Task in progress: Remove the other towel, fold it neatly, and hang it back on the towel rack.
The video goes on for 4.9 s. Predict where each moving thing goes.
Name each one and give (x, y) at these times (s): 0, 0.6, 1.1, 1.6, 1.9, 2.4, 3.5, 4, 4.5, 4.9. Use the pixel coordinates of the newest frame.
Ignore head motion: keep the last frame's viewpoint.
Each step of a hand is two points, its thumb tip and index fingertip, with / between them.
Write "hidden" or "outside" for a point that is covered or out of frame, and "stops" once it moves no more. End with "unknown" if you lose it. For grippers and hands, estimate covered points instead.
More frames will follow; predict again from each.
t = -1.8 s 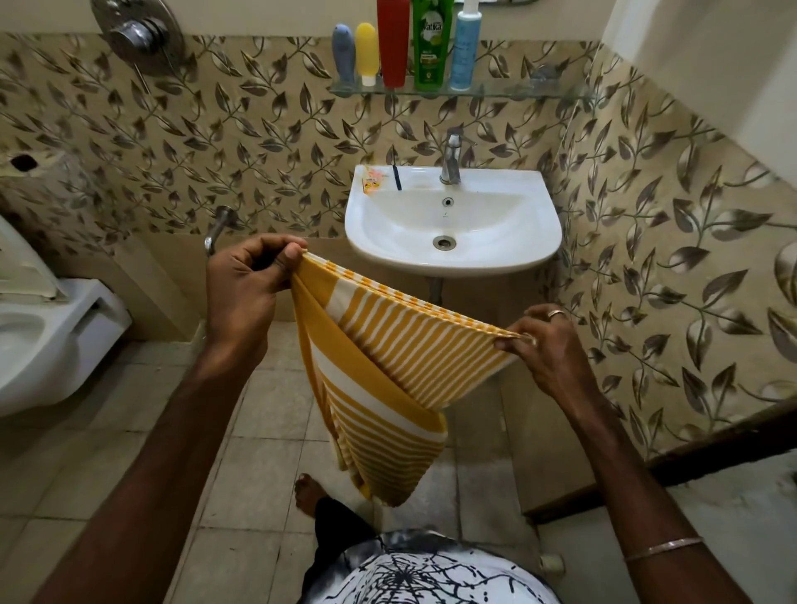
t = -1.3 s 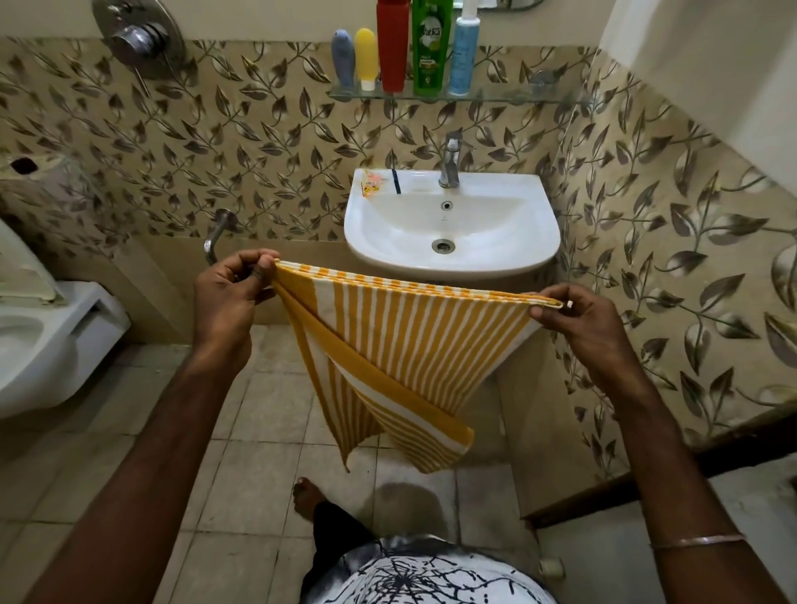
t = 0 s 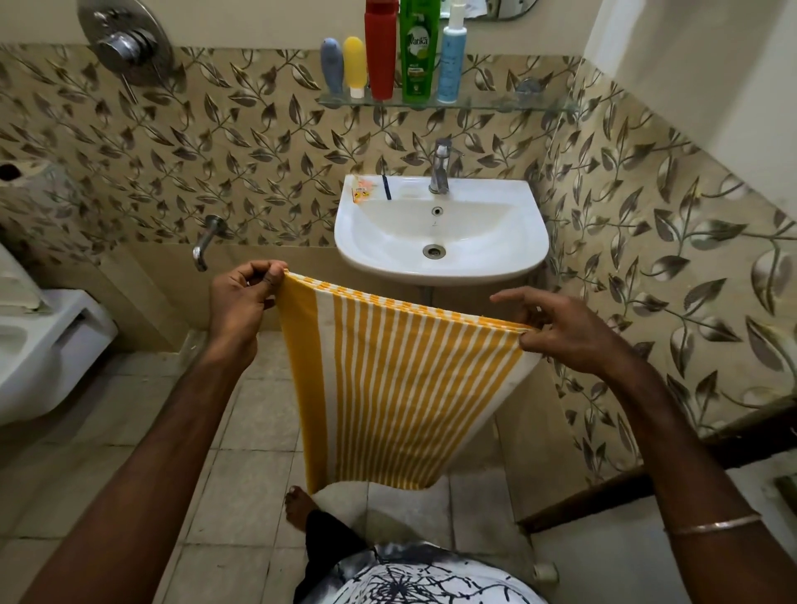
yellow and white striped towel: (392, 380) (391, 392) (390, 401) (430, 388) (423, 386) (395, 375) (415, 384) (399, 391) (379, 361) (420, 349)
left hand: (276, 265)/(279, 256) (292, 273)/(296, 269) (353, 326)/(355, 316) (417, 348)/(414, 335) (425, 345)/(419, 315) (362, 299)/(362, 281) (355, 296)/(356, 279) (362, 312)/(361, 283) (368, 378)/(368, 317) (387, 341)/(389, 315)
right hand: (515, 338)/(493, 296) (473, 413)/(404, 349) (443, 375)/(441, 289) (432, 339)/(464, 269) (444, 324)/(452, 286) (448, 315)/(459, 272) (437, 315)/(432, 322) (447, 333)/(439, 315) (391, 294)/(381, 286) (469, 189)/(434, 214)

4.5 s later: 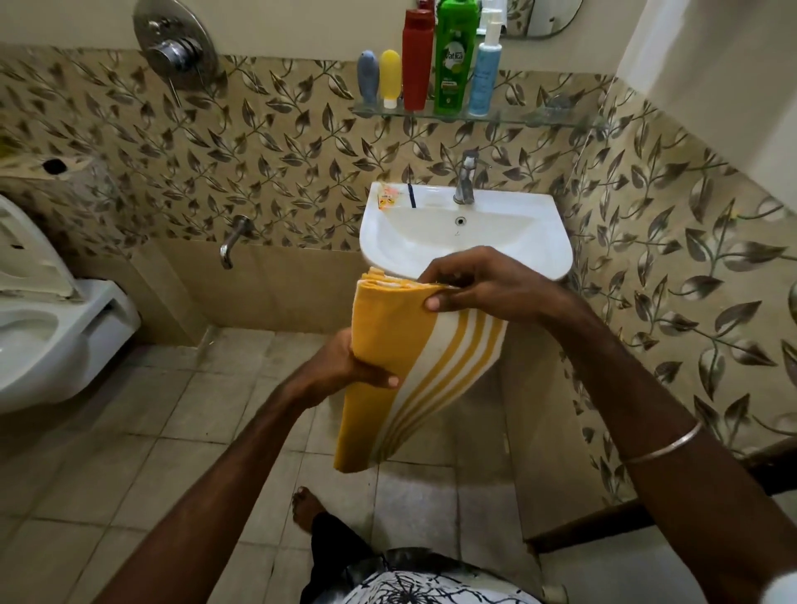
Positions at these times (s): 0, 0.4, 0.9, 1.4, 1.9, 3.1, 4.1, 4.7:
yellow and white striped towel: (408, 364) (449, 355) (422, 392) (437, 369) (457, 399) (436, 372) (467, 343) (450, 258)
left hand: (396, 380)/(398, 321) (419, 344)/(418, 320) (412, 316)/(406, 298) (368, 349)/(412, 334) (440, 340)/(442, 316) (417, 345)/(410, 287) (470, 261)/(457, 271) (452, 170)/(443, 173)
right hand: (426, 299)/(415, 290) (505, 200)/(469, 223) (508, 307)/(465, 334) (486, 289)/(461, 291) (535, 299)/(493, 320) (481, 354)/(471, 299) (483, 314)/(502, 289) (492, 343)/(499, 331)

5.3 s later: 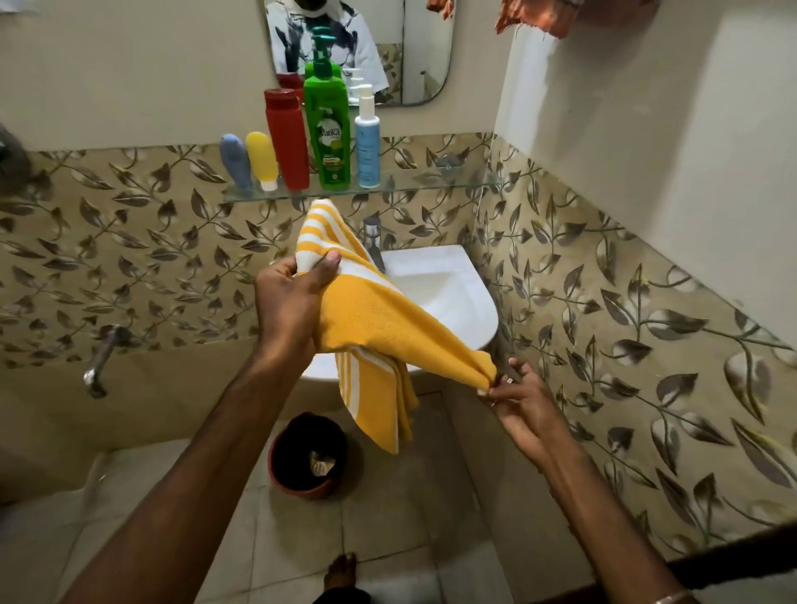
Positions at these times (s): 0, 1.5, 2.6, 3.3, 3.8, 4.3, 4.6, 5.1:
yellow and white striped towel: (376, 324) (499, 198) outside outside outside outside outside outside
left hand: (339, 250)/(333, 257) (441, 91)/(441, 73) outside outside outside outside outside/(628, 15) (383, 196)/(381, 217)
right hand: (486, 396)/(506, 365) (549, 89)/(573, 62) outside outside outside outside outside (477, 176)/(477, 188)

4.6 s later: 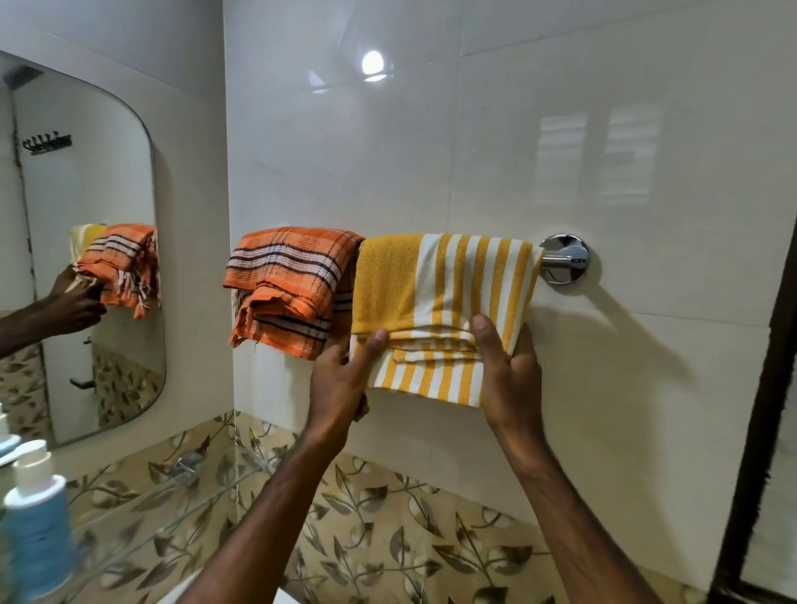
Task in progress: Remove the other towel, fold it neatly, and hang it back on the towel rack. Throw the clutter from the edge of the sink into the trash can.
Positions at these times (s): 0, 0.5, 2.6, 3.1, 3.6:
yellow and white striped towel: (442, 314) (422, 312) hidden hidden hidden
left hand: (384, 335)/(380, 353) outside outside outside outside
right hand: (482, 319)/(485, 318) (282, 515)/(280, 523) outside unknown

